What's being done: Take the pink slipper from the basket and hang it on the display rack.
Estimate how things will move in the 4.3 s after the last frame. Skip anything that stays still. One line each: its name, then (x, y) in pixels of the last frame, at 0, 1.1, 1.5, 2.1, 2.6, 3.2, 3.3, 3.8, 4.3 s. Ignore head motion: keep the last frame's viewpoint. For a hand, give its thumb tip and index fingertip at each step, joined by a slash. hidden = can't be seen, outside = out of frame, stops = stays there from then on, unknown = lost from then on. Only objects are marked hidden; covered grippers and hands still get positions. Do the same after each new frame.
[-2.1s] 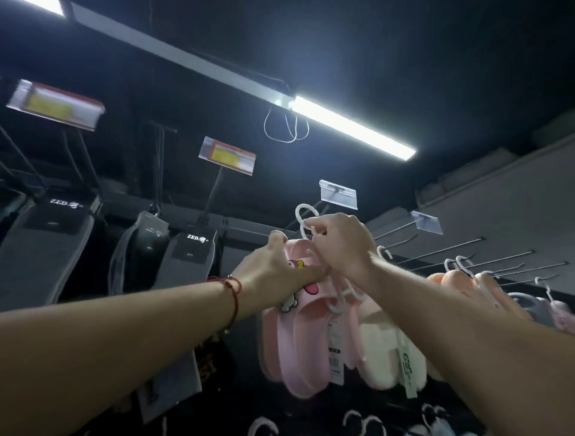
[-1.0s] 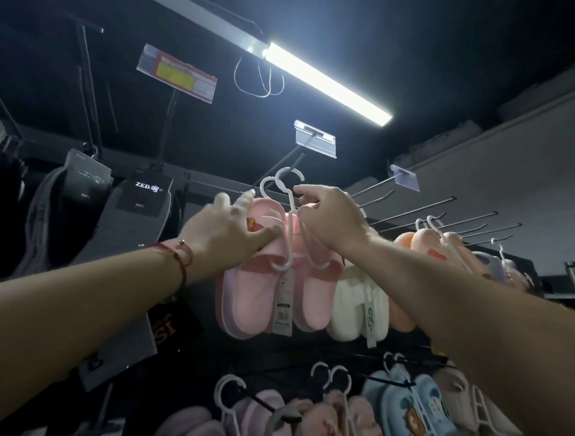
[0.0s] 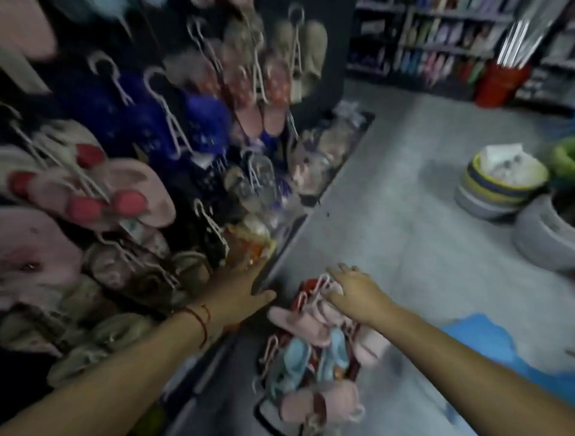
pink ribbed smiley slipper: (319, 403) (315, 392) (325, 375) (328, 345) (334, 345) (339, 353) (338, 353) (342, 315) (333, 161)
pink ribbed smiley slipper: (299, 325) (299, 325) (299, 325) (299, 325) (299, 325) (300, 324) (299, 326) (292, 296) (236, 184)
white plastic slipper hanger: (356, 414) (348, 409) (346, 408) (344, 364) (351, 365) (362, 370) (362, 369) (369, 333) (385, 201)
left hand: (279, 289)/(268, 247) (331, 402)/(328, 405) (324, 376)/(325, 387) (323, 357)/(326, 366) (330, 362)/(328, 366) (309, 332)/(303, 309) (308, 333)/(308, 313) (310, 302)/(321, 297) (337, 191)/(331, 174)
right hand: (323, 287)/(329, 264) (328, 402)/(333, 406) (351, 387)/(351, 381) (337, 350)/(345, 354) (344, 349)/(346, 346) (360, 349)/(360, 357) (359, 348)/(359, 357) (367, 312)/(365, 320) (392, 163)/(384, 164)

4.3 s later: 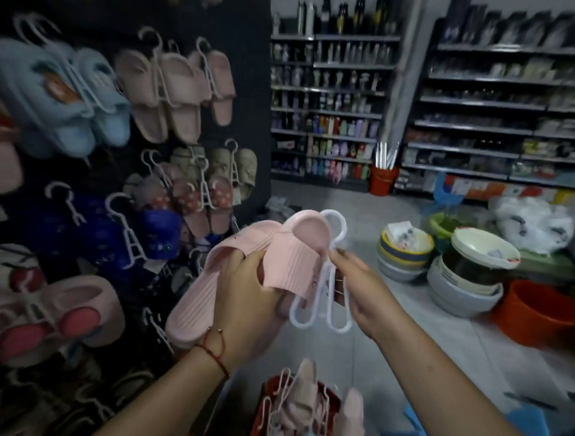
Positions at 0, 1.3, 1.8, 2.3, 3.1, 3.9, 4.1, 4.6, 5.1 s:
pink ribbed smiley slipper: (295, 261) (421, 229) (482, 232) (554, 237) (520, 245) (521, 218) (521, 209) (499, 221) (484, 207)
pink ribbed smiley slipper: (216, 283) (388, 281) (433, 243) (468, 214) (433, 234) (475, 215) (486, 208) (452, 232) (433, 234)
white plastic slipper hanger: (325, 279) (508, 225) (524, 203) (542, 180) (495, 221) (500, 181) (498, 178) (468, 204) (456, 209)
left hand: (292, 277)/(285, 266) (413, 210)/(417, 211) unknown
right hand: (324, 252)/(319, 253) (524, 211)/(490, 194) unknown

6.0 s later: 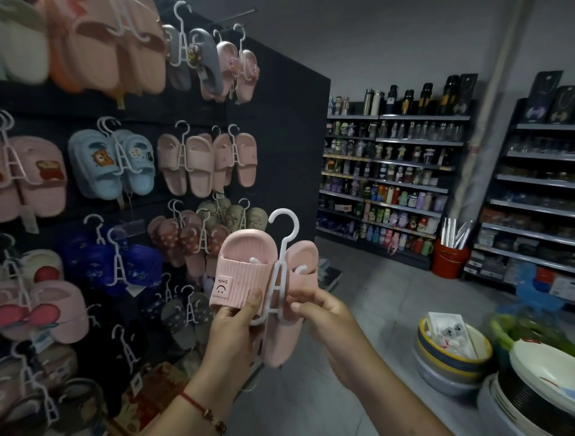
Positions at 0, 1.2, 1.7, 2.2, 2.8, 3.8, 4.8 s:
pink ribbed smiley slipper: (292, 304) (262, 300) (243, 287) (271, 233) (296, 213) (279, 160) (261, 158)
pink ribbed smiley slipper: (241, 288) (219, 318) (213, 298) (237, 247) (273, 218) (269, 163) (240, 160)
white plastic slipper hanger: (279, 274) (250, 292) (233, 272) (253, 223) (285, 205) (272, 151) (251, 148)
left hand: (260, 293)/(263, 281) (211, 318)/(197, 279) (221, 299)/(206, 266) (246, 241)/(213, 216) (280, 211)/(266, 195) (276, 155)/(259, 138) (241, 155)/(225, 133)
right hand: (292, 307)/(284, 296) (250, 279)/(248, 287) (230, 265)/(229, 250) (249, 214)/(249, 204) (284, 194)/(282, 188) (269, 137)/(268, 139) (251, 134)/(249, 137)

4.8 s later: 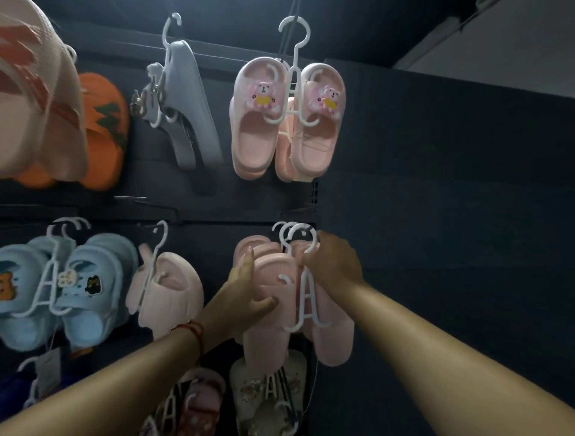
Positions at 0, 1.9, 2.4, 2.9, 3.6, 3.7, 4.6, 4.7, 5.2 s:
pink ribbed smiley slipper: (331, 315) hidden hidden hidden hidden hidden (309, 335) stops
pink ribbed smiley slipper: (271, 310) hidden hidden hidden hidden hidden (262, 318) stops

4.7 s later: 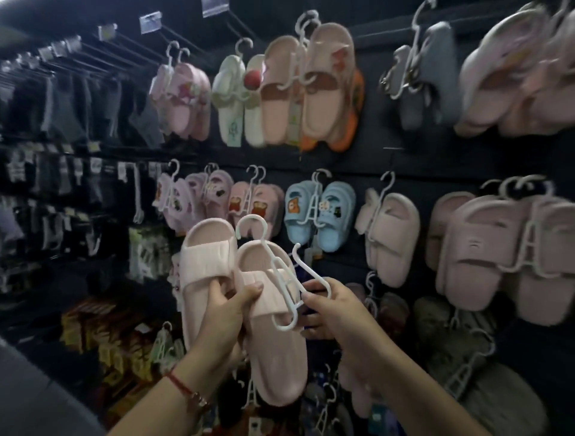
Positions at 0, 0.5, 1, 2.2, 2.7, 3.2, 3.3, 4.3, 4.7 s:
pale pink textured slipper: (207, 274) (236, 267) (214, 252) (264, 290) (270, 265) (268, 283) (264, 285) (258, 309) (246, 301)
pale pink textured slipper: (271, 319) (293, 320) (267, 297) (309, 303) (325, 341) (300, 339) (295, 329) (326, 271) (296, 284)
white plastic slipper hanger: (281, 274) (317, 281) (299, 286) (312, 263) (297, 292) (308, 263) (300, 261) (296, 296) (280, 286)
left hand: (258, 287)/(246, 274) (289, 280)/(274, 268) (262, 257)/(249, 251) (267, 271)/(276, 279) (264, 263)/(276, 267) (265, 294)/(273, 294) (263, 293)/(275, 294) (271, 314)/(280, 309) (262, 306)/(270, 307)
right hand: (300, 291)/(298, 293) (325, 305)/(326, 310) (322, 312)/(316, 318) (311, 297)/(311, 295) (306, 322)/(304, 323) (313, 296)/(304, 298) (305, 296)/(291, 296) (340, 249)/(362, 223) (310, 272)/(316, 242)

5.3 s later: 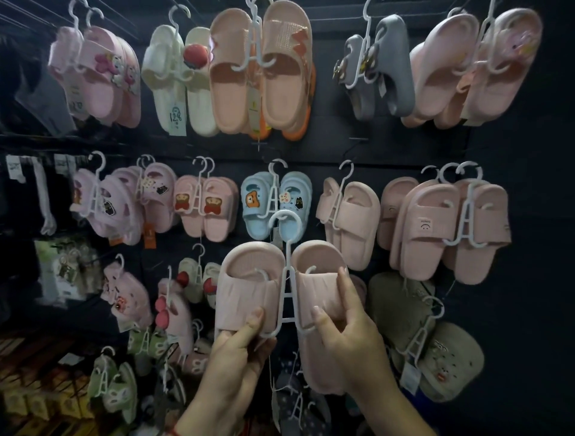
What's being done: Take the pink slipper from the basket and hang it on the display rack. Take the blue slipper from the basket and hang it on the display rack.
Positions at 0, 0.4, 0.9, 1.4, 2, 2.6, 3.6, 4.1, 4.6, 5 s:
pale pink textured slipper: (247, 301) (274, 306) (290, 316) (295, 283) (325, 224) (328, 221) hidden hidden hidden hidden
pale pink textured slipper: (321, 310) (332, 336) (337, 327) (358, 288) (375, 229) (377, 225) hidden hidden hidden hidden
white plastic slipper hanger: (288, 283) (315, 295) (329, 293) (335, 254) (357, 204) (353, 203) hidden hidden hidden hidden
left hand: (263, 313)/(263, 300) (287, 324)/(282, 304) (277, 315)/(264, 350) (316, 271)/(285, 215) (347, 207)/(324, 166) (340, 209)/(321, 176) outside outside outside outside
right hand: (316, 306)/(334, 262) (321, 257)/(317, 262) (324, 259)/(323, 266) (328, 215)/(327, 230) (351, 173)/(350, 183) (349, 182)/(348, 178) (203, 411)/(203, 406) outside outside outside

